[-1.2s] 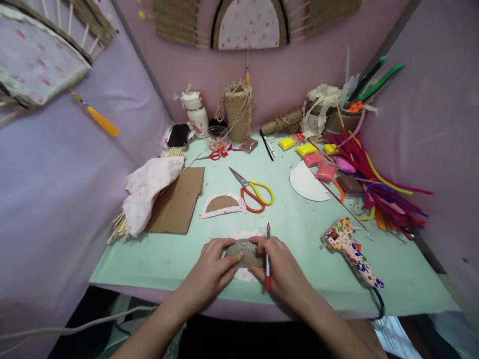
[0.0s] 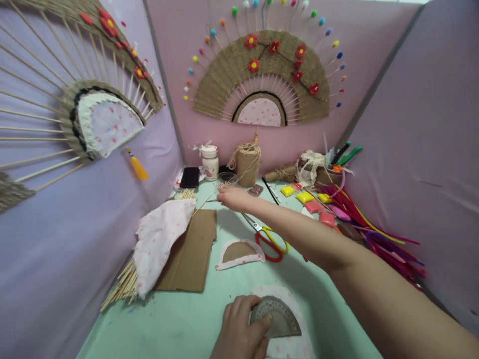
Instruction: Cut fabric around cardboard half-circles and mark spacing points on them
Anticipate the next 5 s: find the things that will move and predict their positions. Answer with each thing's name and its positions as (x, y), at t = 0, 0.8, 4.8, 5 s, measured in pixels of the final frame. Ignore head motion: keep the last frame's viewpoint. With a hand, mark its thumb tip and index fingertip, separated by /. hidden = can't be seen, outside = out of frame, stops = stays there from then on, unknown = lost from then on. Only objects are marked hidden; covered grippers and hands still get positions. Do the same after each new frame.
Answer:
single wooden skewer: hidden hidden (376, 229) (334, 266)
left hand: (253, 331)/(269, 317) (260, 324)/(271, 312) (266, 326)/(273, 317) (267, 327)/(275, 317)

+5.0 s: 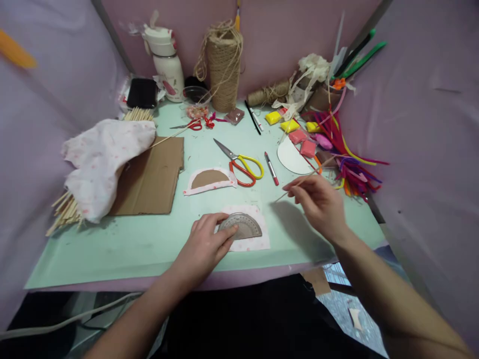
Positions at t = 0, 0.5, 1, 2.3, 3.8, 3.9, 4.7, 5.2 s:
single wooden skewer: (301, 183) (303, 256) (295, 296) (261, 298) (254, 293) (253, 292) (250, 295) (249, 292)
right hand: (293, 187)/(292, 185) (287, 256)/(288, 238) (261, 253)/(257, 250) (247, 255)/(240, 239) (243, 253)/(236, 237) stops

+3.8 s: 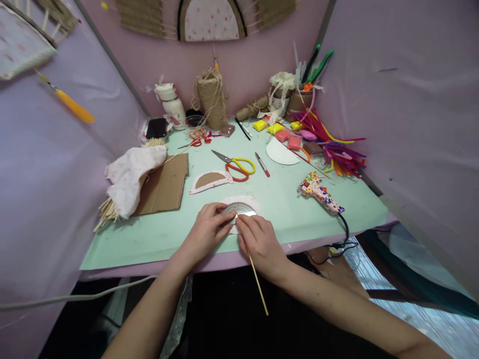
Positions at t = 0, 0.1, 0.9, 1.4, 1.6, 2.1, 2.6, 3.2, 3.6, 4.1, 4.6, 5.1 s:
right hand: (240, 233)/(233, 219) (240, 233)/(233, 219) (238, 233)/(235, 219) (238, 233)/(235, 220) (241, 235)/(235, 220) (248, 230)/(243, 226) (248, 226)/(246, 227) (242, 225)/(246, 230) (241, 225)/(246, 225) stops

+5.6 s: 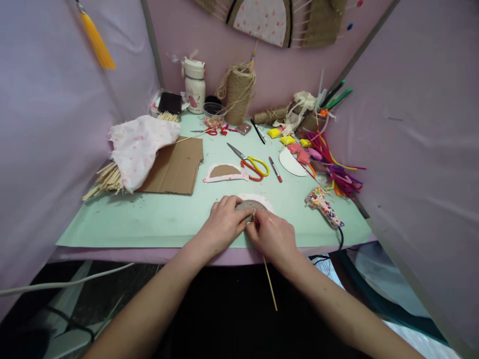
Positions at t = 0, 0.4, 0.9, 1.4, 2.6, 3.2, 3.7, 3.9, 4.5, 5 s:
clear plastic protractor: (251, 208) (251, 208) (250, 208) (251, 209) (221, 193) stops
single wooden skewer: (265, 261) (263, 261) (263, 258) (268, 260) (266, 255) (265, 257) (265, 257) (267, 257) (264, 247) (262, 245)
left hand: (247, 219)/(255, 212) (244, 218)/(253, 211) (244, 217)/(254, 202) (245, 217)/(247, 189) (218, 197)/(214, 186) (249, 213)/(254, 213) (248, 213)/(255, 215) (246, 214)/(251, 217) (246, 217)/(253, 215) (246, 218)/(254, 213)

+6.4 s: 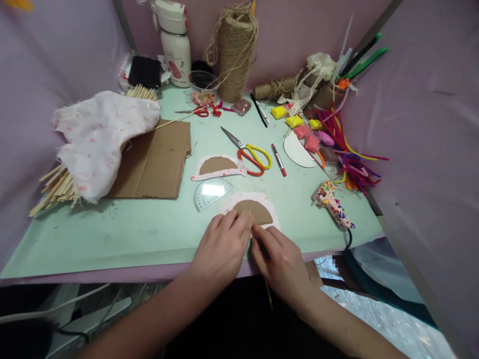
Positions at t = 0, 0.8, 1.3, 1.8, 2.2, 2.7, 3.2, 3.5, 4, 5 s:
red pen: (278, 160) (278, 160) (278, 160) (278, 160) (277, 150) (287, 140) (283, 182) (275, 191) stops
right hand: (256, 238)/(249, 227) (264, 259)/(253, 248) (260, 261)/(250, 249) (303, 206)/(292, 193) (282, 156)/(281, 150) (288, 153)/(279, 144) (274, 185)/(276, 188) (262, 194)/(267, 201) (260, 196)/(265, 202) (260, 197)/(265, 203)

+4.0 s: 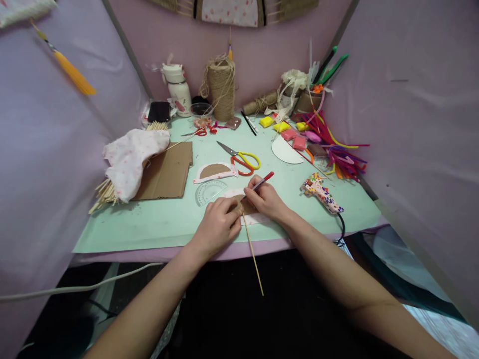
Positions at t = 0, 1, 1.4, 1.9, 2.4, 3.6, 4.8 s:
red pen: (258, 185) (258, 186) (265, 183) (283, 204) (265, 249) (273, 203) (262, 198)
single wooden skewer: (252, 250) (253, 250) (253, 250) (250, 251) (256, 239) (264, 252) (263, 252)
right hand: (244, 188)/(250, 193) (245, 189)/(250, 194) (251, 184)/(256, 190) (267, 201)/(263, 200) (263, 245)/(259, 249) (263, 202)/(258, 199) (252, 199)/(248, 200)

